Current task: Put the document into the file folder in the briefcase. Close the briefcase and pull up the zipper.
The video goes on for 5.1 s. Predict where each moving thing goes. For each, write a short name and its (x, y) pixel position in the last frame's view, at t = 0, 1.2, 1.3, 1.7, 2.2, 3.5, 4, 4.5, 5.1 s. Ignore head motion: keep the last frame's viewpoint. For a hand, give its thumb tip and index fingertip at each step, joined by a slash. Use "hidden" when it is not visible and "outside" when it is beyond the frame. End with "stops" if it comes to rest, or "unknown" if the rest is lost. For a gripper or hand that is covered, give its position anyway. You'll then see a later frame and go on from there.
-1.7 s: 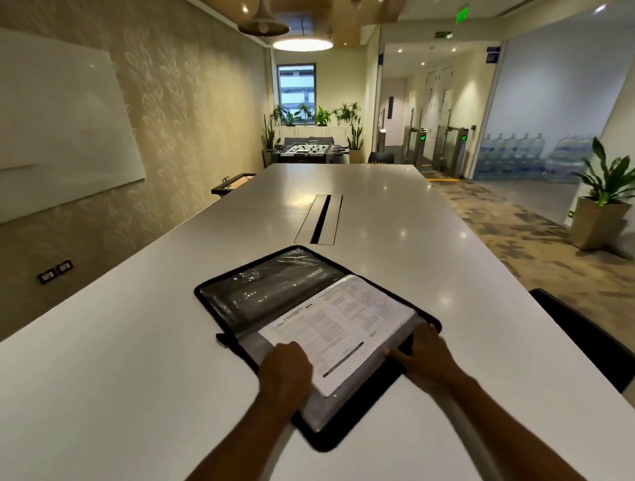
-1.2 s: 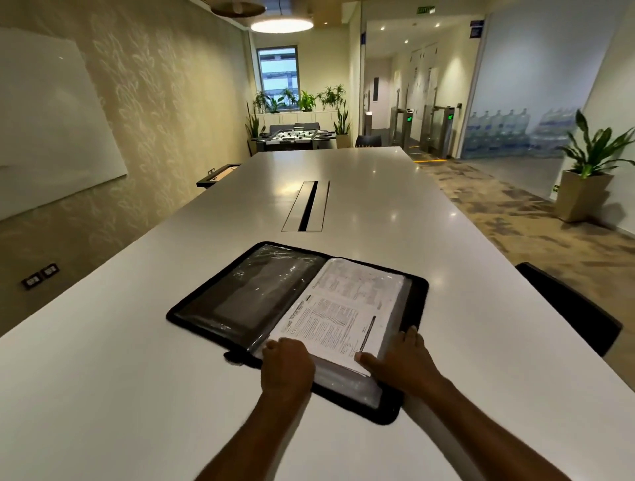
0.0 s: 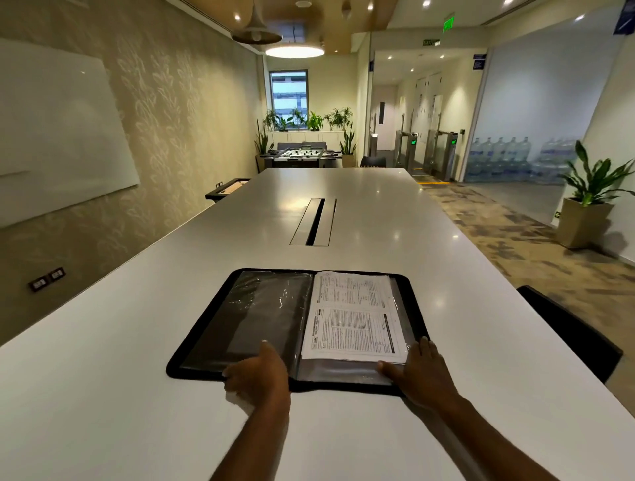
maroon and black zippered document case: (303, 327) (376, 318) (379, 321) (376, 325) (376, 327) (366, 330) (372, 328) (375, 328) (377, 324)
left hand: (267, 346)/(238, 376) (346, 360)/(353, 345) (350, 364)/(355, 349) (356, 376)/(362, 359) (280, 382)/(293, 383) (264, 376)/(279, 381) (302, 352)/(312, 339) (438, 384)/(432, 345) (435, 376)/(432, 351)
right hand: (378, 361)/(414, 340) (427, 352)/(420, 351) (440, 352)/(437, 358) (436, 360)/(435, 361) (388, 378)/(385, 371) (386, 392)/(381, 397) (452, 393)/(449, 404) (459, 390)/(459, 402) (458, 361)/(459, 370)

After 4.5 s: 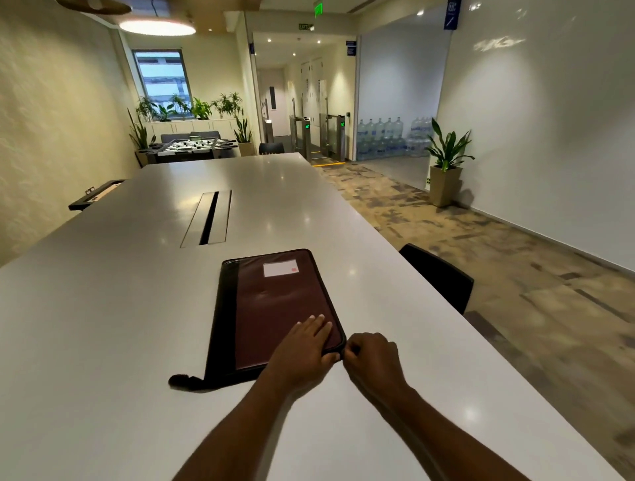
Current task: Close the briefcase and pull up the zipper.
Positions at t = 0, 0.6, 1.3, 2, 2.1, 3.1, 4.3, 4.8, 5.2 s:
left hand: (336, 350)/(328, 316) (333, 343)/(329, 321) (332, 351)/(331, 333) (316, 271)/(316, 272) (325, 271)/(322, 271) (324, 272)/(323, 267) (308, 247)/(304, 245) (263, 253)/(261, 253) (222, 262)/(223, 263)
right hand: (354, 349)/(355, 360) (352, 324)/(354, 331) (332, 275)/(332, 283) (318, 291)/(334, 299) (320, 293)/(334, 299) (318, 293)/(331, 301) (317, 297)/(331, 296) (315, 298)/(326, 299) (314, 298)/(325, 301)

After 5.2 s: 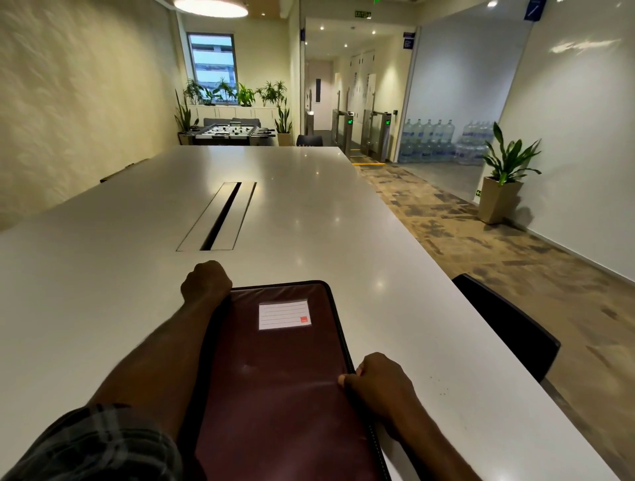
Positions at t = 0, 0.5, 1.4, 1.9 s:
maroon and black zippered document case: (276, 385) (270, 398) (124, 462) outside
left hand: (218, 285)/(218, 285) (215, 314)/(196, 331) outside outside
right hand: (339, 373)/(356, 381) (343, 386)/(367, 400) (258, 444)/(251, 472) (178, 478)/(196, 480)

